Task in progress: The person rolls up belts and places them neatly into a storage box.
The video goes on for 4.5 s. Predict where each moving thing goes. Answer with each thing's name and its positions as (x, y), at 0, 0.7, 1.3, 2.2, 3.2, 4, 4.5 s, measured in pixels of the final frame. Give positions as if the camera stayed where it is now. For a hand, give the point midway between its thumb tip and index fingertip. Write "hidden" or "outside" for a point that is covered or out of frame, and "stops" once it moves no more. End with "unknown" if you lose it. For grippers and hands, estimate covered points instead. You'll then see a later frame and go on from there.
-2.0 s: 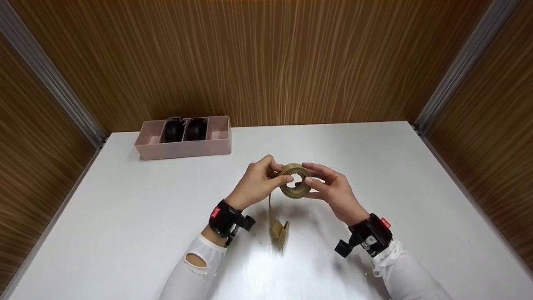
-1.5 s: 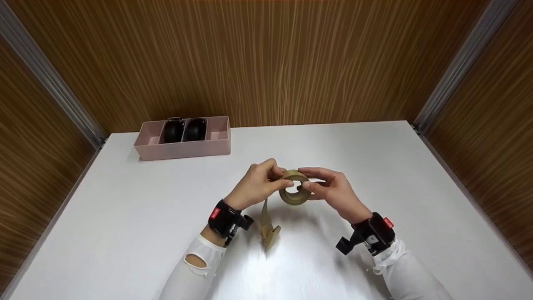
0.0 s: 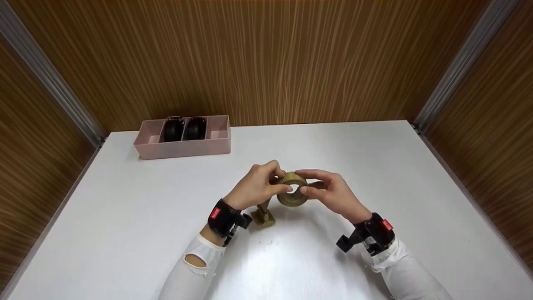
khaki canvas belt: (291, 190) (292, 184) (295, 178) (293, 178) (295, 193) (282, 174) (261, 154)
left hand: (292, 182) (291, 179) (291, 174) (289, 173) (296, 177) (289, 166) (266, 149)
right hand: (303, 179) (305, 174) (308, 170) (308, 170) (298, 177) (292, 168) (289, 159)

